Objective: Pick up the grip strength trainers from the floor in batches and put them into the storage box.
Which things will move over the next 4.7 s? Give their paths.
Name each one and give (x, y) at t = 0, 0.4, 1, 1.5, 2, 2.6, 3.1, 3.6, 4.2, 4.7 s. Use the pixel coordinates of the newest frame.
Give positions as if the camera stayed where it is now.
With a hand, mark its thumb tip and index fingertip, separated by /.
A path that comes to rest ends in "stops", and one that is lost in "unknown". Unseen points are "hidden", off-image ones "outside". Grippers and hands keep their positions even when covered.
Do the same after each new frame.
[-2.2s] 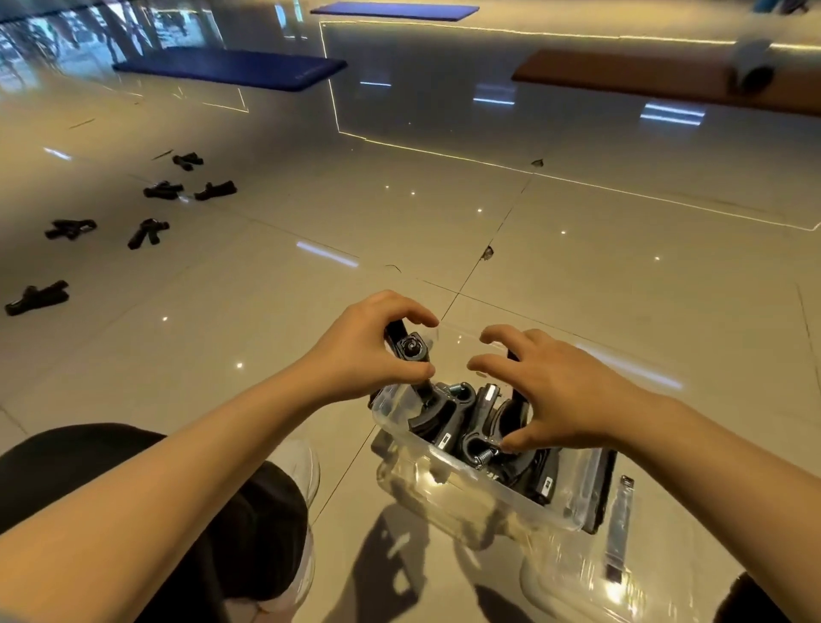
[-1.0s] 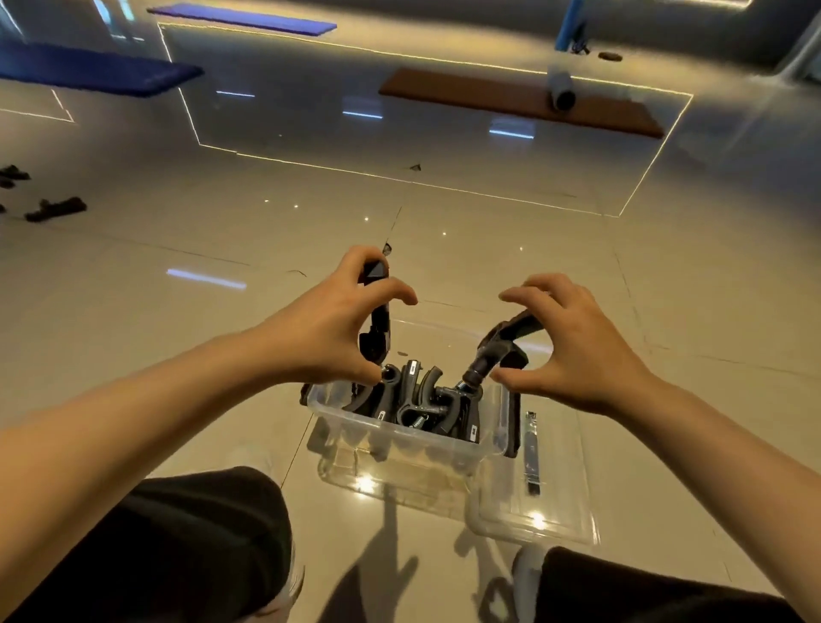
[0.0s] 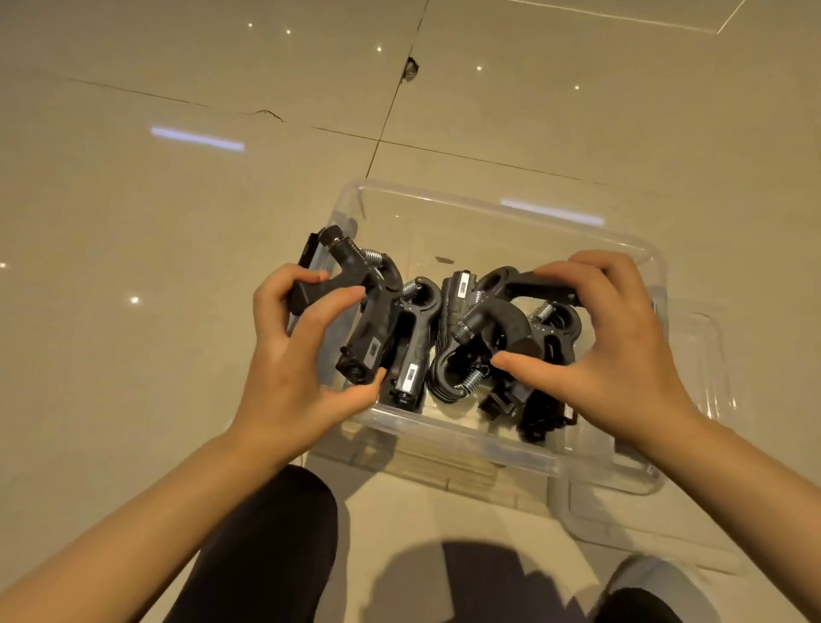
black grip strength trainer: (351, 298) (347, 292) (334, 271) (336, 270) (336, 265) (335, 269) (342, 275) (390, 297) (399, 320) (399, 320)
black grip strength trainer: (507, 324) (499, 312) (423, 321) (417, 340) (414, 358) (411, 364) (466, 331) (498, 338) (544, 348) (544, 320)
left hand: (379, 370)/(355, 284) (380, 365)/(343, 278) (358, 348)/(292, 260) (360, 349)/(304, 267) (359, 348)/(312, 275) (359, 346)/(315, 277) (361, 347)/(317, 292) (419, 376)/(397, 323) (403, 338)/(387, 278) (397, 350)/(388, 317)
right hand: (501, 356)/(528, 274) (484, 327)/(527, 257) (450, 363)/(446, 334) (393, 360)/(408, 333) (410, 395)/(388, 369) (418, 381)/(392, 360) (453, 332)/(436, 294) (406, 324)/(440, 257) (569, 332)/(557, 272) (549, 302)/(532, 238)

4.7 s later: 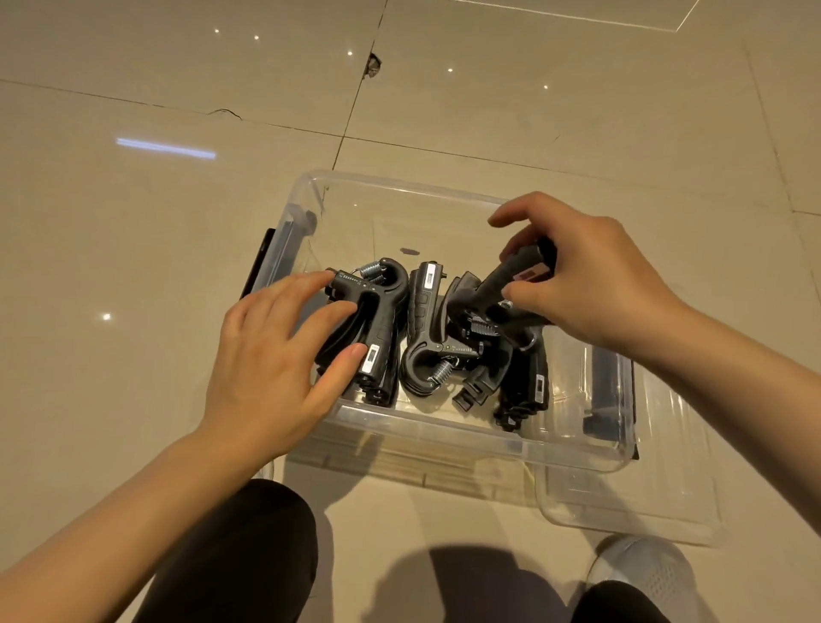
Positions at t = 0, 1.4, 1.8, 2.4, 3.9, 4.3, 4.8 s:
black grip strength trainer: (503, 302) (427, 323) (430, 323) (430, 323) (430, 323) hidden hidden
right hand: (506, 283)/(485, 219) (443, 356)/(416, 269) (463, 361)/(436, 264) (475, 349)/(456, 260) unknown

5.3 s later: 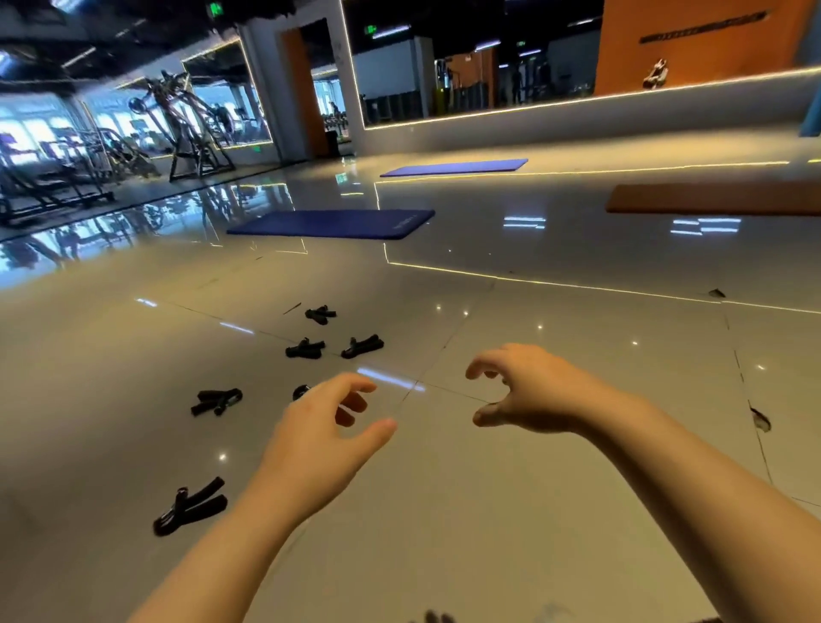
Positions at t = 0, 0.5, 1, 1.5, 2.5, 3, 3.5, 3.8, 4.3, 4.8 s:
black grip strength trainer: (189, 509) (189, 509) (189, 509) (189, 509) (189, 509) (188, 506) (189, 515) (200, 481) (176, 343) (177, 310)
black grip strength trainer: (300, 392) (300, 392) (300, 392) (300, 392) (300, 392) (301, 417) (303, 445) (285, 421) (244, 331) (244, 293)
left hand: (395, 418)/(384, 385) (158, 455)/(152, 408) (136, 405)/(137, 364) (174, 377)/(175, 340) (215, 455)/(211, 435) (221, 506)/(222, 478) (224, 529)/(234, 491) (223, 488)/(230, 462) (198, 343)/(207, 327) (200, 301)/(212, 293)
right hand: (467, 414)/(461, 369) (223, 441)/(223, 398) (187, 403)/(185, 363) (229, 367)/(221, 335) (270, 408)/(282, 393) (277, 439)/(294, 422) (279, 486)/(293, 462) (271, 439)/(278, 407) (225, 344)/(218, 310) (202, 290)/(225, 268)

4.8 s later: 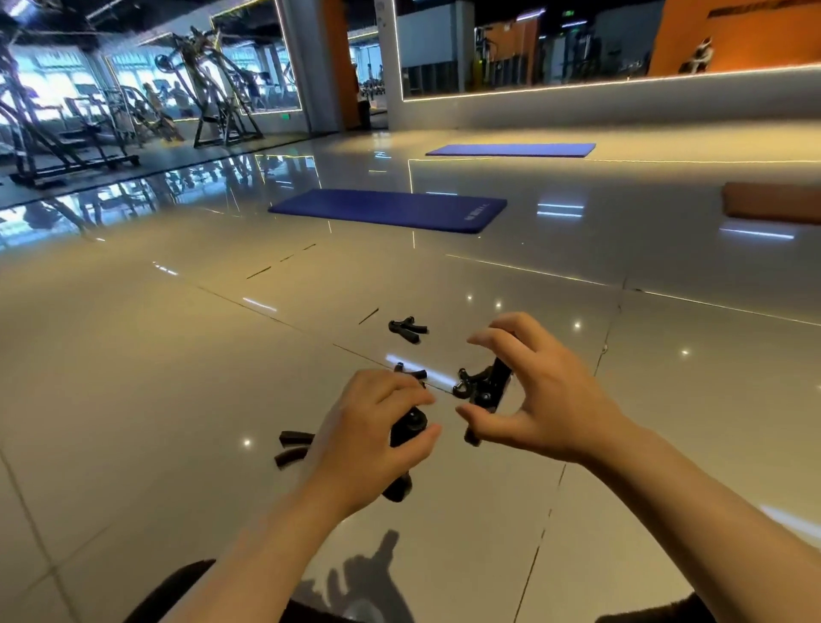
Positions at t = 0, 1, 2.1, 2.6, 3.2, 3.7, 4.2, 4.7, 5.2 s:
black grip strength trainer: (403, 443) (660, 501) hidden hidden hidden hidden hidden hidden hidden
black grip strength trainer: (484, 392) outside outside hidden hidden hidden hidden hidden hidden
left hand: (440, 424)/(439, 396) (722, 496)/(716, 446) unknown
right hand: (455, 409)/(461, 348) outside outside unknown

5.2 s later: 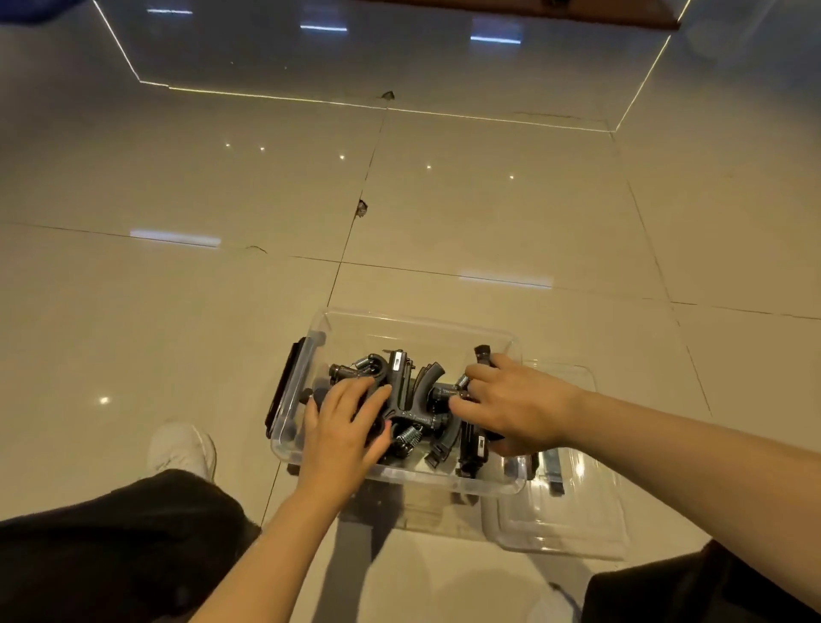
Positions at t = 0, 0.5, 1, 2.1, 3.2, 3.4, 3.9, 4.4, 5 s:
black grip strength trainer: (344, 409) (344, 402) (342, 415) (336, 438) (355, 458) (367, 460) (389, 490) (418, 463) (474, 398)
black grip strength trainer: (475, 405) (458, 395) (458, 401) (456, 414) (462, 408) (462, 408) (462, 408) (462, 408) hidden
left hand: (386, 422)/(382, 385) (392, 419)/(389, 383) (381, 430)/(357, 371) (381, 451)/(351, 410) (385, 475)/(350, 424) (387, 495)/(355, 441) (418, 547)/(371, 463) (451, 542)/(399, 459) (354, 420)/(341, 407)
right hand: (507, 445)/(474, 403) (467, 430)/(425, 427) (464, 448)/(421, 448) (441, 441)/(432, 439) (430, 438)/(422, 420) (406, 463)/(399, 441) (390, 486)/(412, 425) (382, 445)/(425, 391) (447, 380)/(463, 345)

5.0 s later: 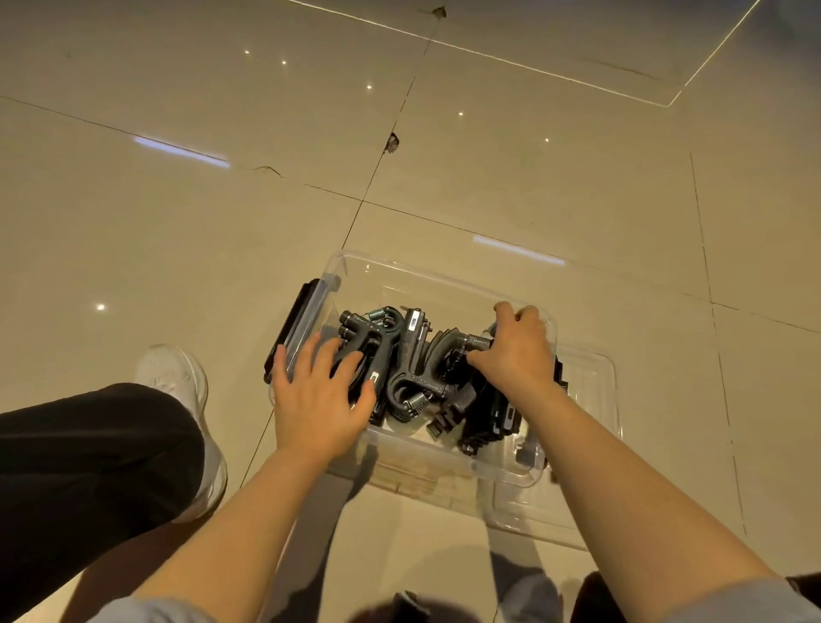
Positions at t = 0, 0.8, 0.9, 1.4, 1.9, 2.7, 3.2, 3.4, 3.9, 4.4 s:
black grip strength trainer: (498, 375) (483, 380) (482, 380) (481, 398) (481, 398) (481, 398) (481, 398) hidden hidden hidden
left hand: (365, 380)/(351, 363) (360, 383)/(350, 367) (361, 384)/(350, 368) (383, 389)/(386, 331) (352, 436)/(366, 379) outside unknown
right hand: (472, 352)/(495, 316) (448, 398)/(465, 368) (448, 400)/(464, 368) (504, 404)/(494, 347) (607, 444)/(563, 388) (210, 445)/(168, 353) unknown

